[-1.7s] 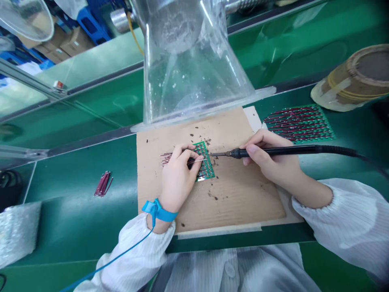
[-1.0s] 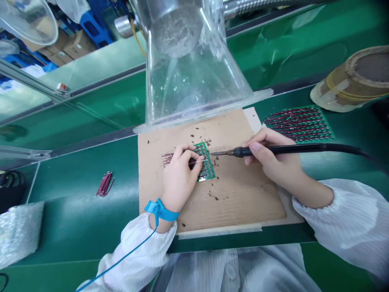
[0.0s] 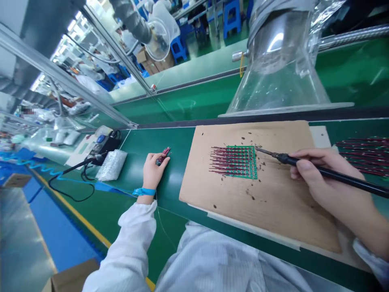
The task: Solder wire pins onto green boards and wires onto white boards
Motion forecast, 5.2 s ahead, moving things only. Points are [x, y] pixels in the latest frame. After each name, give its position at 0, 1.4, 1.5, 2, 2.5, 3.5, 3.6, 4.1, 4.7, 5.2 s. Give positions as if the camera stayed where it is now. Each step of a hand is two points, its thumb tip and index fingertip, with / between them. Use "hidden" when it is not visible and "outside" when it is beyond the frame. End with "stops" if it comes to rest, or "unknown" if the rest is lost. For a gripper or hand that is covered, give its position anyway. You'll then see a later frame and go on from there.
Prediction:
black soldering iron: [313, 168] [343, 167] [341, 168] [333, 171] [329, 175] [332, 174] [332, 172] [327, 175] [339, 160] [272, 177]
thin silver solder wire: [159, 211] [209, 184] [209, 184] [207, 188] [206, 190] [205, 191] [206, 190] [204, 191] [204, 193] [168, 189]
left hand: [167, 156]/[165, 155] [247, 162]/[245, 165] [247, 163]/[244, 165] [246, 166]/[243, 169] [245, 166]/[241, 169] [245, 166]/[242, 169] [245, 165]/[242, 169] [246, 165]/[242, 168] [245, 165]/[242, 167] [185, 146]/[183, 147]
right hand: [294, 159]/[292, 156] [322, 155]/[311, 163] [320, 157]/[310, 163] [313, 162]/[304, 169] [305, 168]/[298, 170] [309, 165]/[300, 168] [310, 163]/[302, 167] [306, 166]/[298, 168] [318, 151]/[310, 149] [260, 178]/[253, 174]

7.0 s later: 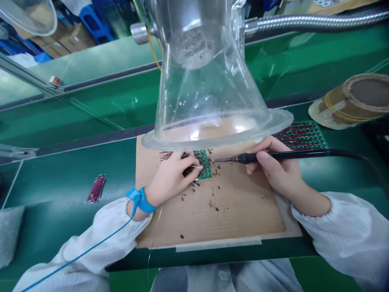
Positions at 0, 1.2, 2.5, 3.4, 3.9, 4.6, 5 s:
black soldering iron: [272, 157] [274, 164] [274, 161] [263, 159] [240, 165] [216, 171] [263, 165]
thin silver solder wire: [160, 213] [162, 213] [163, 211] [165, 207] [97, 253] [124, 237] [144, 225]
left hand: [198, 167]/[197, 168] [198, 168]/[196, 170] [199, 166]/[196, 170] [199, 165]/[195, 164] [98, 183]/[97, 184] [120, 170]/[122, 168] [192, 162]/[193, 162]
right hand: [255, 151]/[252, 154] [244, 170]/[240, 165] [244, 161]/[243, 167] [250, 157]/[246, 148] unknown

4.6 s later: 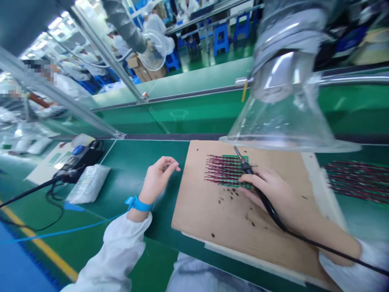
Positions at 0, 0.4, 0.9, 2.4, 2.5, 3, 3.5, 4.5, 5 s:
black soldering iron: [258, 189] [319, 197] [329, 191] [318, 199] [321, 197] [318, 200] [320, 199] [322, 197] [327, 181]
thin silver solder wire: [167, 215] [188, 210] [195, 212] [194, 222] [193, 222] [193, 223] [193, 223] [193, 223] [199, 208]
left hand: [177, 163]/[177, 162] [237, 174]/[237, 175] [240, 181]/[238, 183] [239, 183]/[236, 184] [239, 183]/[235, 184] [237, 183]/[234, 184] [238, 183]/[235, 184] [240, 182]/[235, 184] [241, 181]/[237, 181]
right hand: [246, 186]/[241, 183] [289, 184]/[287, 169] [307, 178]/[301, 182] [295, 192]/[289, 191] [299, 190]/[291, 190] [295, 193]/[289, 191] [297, 192]/[291, 190] [299, 188]/[295, 188] [311, 172]/[304, 169]

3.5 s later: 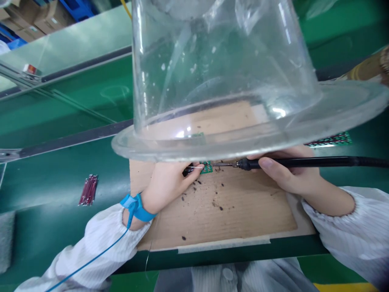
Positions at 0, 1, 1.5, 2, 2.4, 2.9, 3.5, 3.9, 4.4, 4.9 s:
black soldering iron: [277, 163] [279, 160] [284, 142] [236, 155] [211, 162] [243, 167] [287, 139] [289, 154] [279, 162] [277, 163]
thin silver solder wire: [150, 243] [151, 244] [158, 216] [96, 256] [92, 253] [110, 248] [141, 241] [145, 237] stops
single short red wire: hidden hidden hidden hidden [83, 186] [134, 157] hidden hidden hidden hidden
left hand: [199, 166]/[196, 168] [200, 164]/[196, 168] [200, 164]/[197, 165] [94, 184]/[92, 186] [84, 185]/[86, 190] [130, 162]/[131, 148] [199, 168]/[195, 167] [199, 171]/[197, 170] stops
right hand: [255, 161]/[249, 161] [257, 157]/[253, 156] [268, 134]/[260, 133] unknown

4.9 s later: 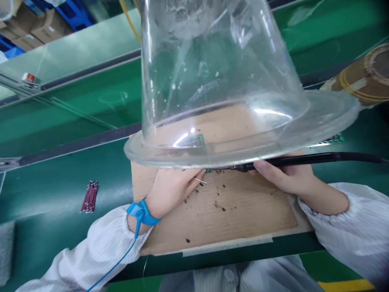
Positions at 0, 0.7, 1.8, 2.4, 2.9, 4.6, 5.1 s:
black soldering iron: [275, 163] [276, 163] [280, 155] [300, 133] [321, 125] hidden hidden
green circuit board with red wires: [193, 152] [193, 152] [193, 152] [192, 158] [133, 104] hidden [325, 137]
thin silver solder wire: [151, 241] [151, 241] [153, 237] [150, 208] [102, 87] hidden [230, 187]
left hand: [201, 172]/[200, 170] [201, 173]/[198, 171] [202, 170]/[200, 170] [184, 156]/[188, 149] [112, 94]/[102, 84] unknown
right hand: [250, 164]/[248, 168] [252, 165]/[248, 167] [260, 152]/[254, 154] [288, 122]/[279, 128] [303, 112]/[290, 119] unknown

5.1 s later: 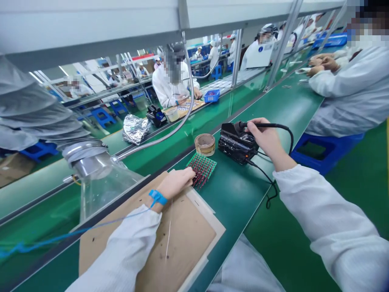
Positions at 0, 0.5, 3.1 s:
thin silver solder wire: [170, 229] [171, 219] outside
left hand: [189, 178]/[189, 181] [187, 172]/[188, 170] outside
right hand: [249, 122]/[250, 125] [211, 164]/[210, 161] [168, 200]/[169, 196]

